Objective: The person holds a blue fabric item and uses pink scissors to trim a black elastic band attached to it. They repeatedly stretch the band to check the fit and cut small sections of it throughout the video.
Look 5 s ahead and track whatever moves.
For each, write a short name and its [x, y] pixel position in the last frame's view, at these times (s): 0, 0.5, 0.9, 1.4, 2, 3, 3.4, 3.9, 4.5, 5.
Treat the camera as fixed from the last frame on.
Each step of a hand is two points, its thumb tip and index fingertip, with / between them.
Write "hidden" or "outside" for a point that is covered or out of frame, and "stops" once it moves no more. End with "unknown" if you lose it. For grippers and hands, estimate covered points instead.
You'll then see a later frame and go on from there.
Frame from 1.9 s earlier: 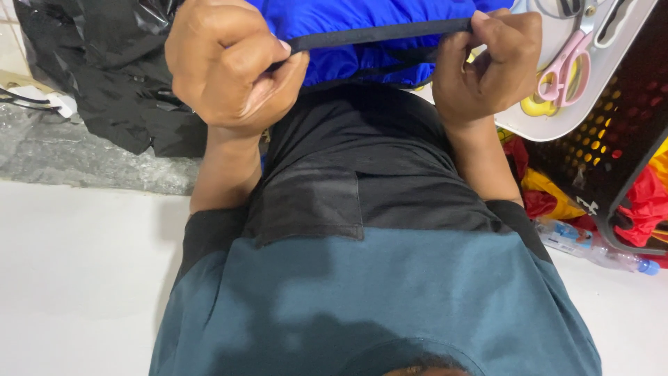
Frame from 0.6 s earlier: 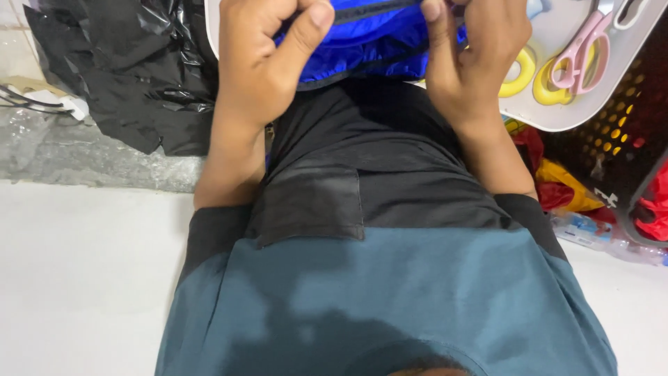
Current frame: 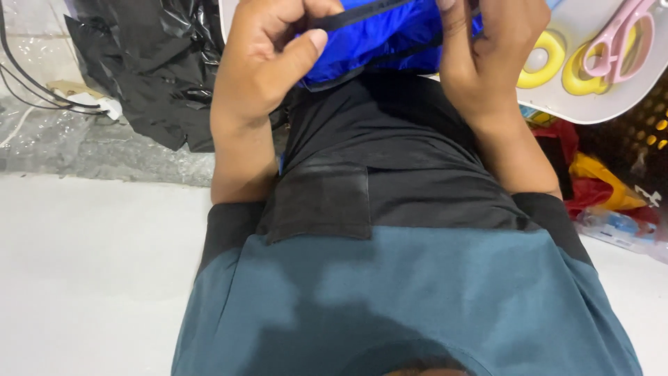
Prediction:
blue fabric item with black elastic edge: [378, 33] [381, 29] [375, 28] [377, 22] [383, 12] [369, 23] [374, 23] [371, 20] [380, 13] [383, 5]
left hand: [320, 47]/[343, 26] [357, 49]/[364, 24] [324, 6]/[320, 33] [325, 16]/[315, 39] [312, 7]/[306, 11] outside/[296, 17] outside/[303, 2] [360, 13]/[341, 3] outside/[283, 38] [286, 3]/[270, 36]
right hand: outside [393, 15]/outside outside/[443, 18] outside/[454, 27] [462, 4]/[465, 11] outside outside [376, 18]/outside outside/[482, 7] outside/[495, 11]

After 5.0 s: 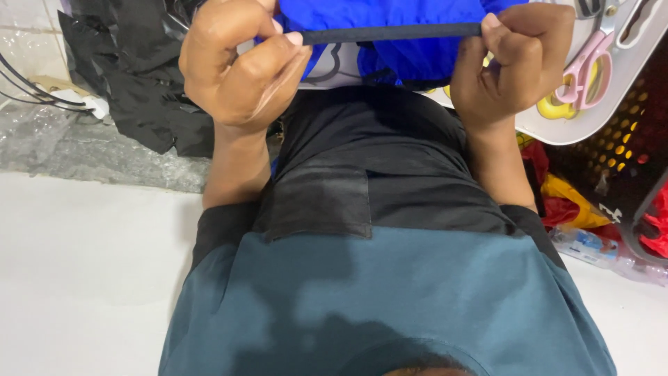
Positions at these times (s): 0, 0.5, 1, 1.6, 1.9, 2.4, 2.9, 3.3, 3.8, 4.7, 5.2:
blue fabric item with black elastic edge: [395, 27] [393, 29] [391, 30] [399, 27] [409, 39] [392, 41] [396, 41] [394, 43] [386, 23] [346, 28] [381, 27]
left hand: [309, 19]/[296, 45] [338, 26]/[338, 28] [354, 31]/[342, 27] [333, 26]/[325, 40] [382, 30]/[378, 19] [319, 28]/[325, 42] [336, 33]/[347, 34] [348, 36]/[373, 11] [262, 18]/[262, 36] [218, 5]/[202, 76] outside/[330, 33]
right hand: [477, 27]/[489, 40] [439, 31]/[455, 49] [430, 36]/[433, 29] [460, 39]/[466, 32] [462, 35]/[466, 26] [475, 33]/[468, 40] [466, 21]/[462, 17] [417, 26]/[449, 1] [460, 23]/[464, 44] [388, 79]/[423, 47] [438, 41]/[443, 9]

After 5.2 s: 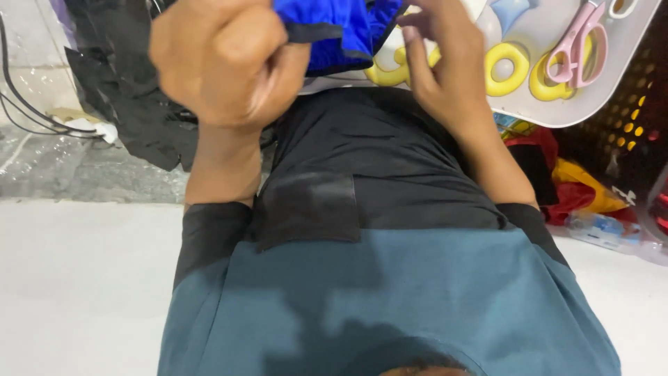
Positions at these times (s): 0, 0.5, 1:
blue fabric item with black elastic edge: [332, 23] outside outside
left hand: outside/[277, 34] [365, 12]/[368, 36] [352, 20]/[352, 33]
right hand: [410, 29]/outside [467, 15]/[489, 16] [499, 24]/[527, 21]

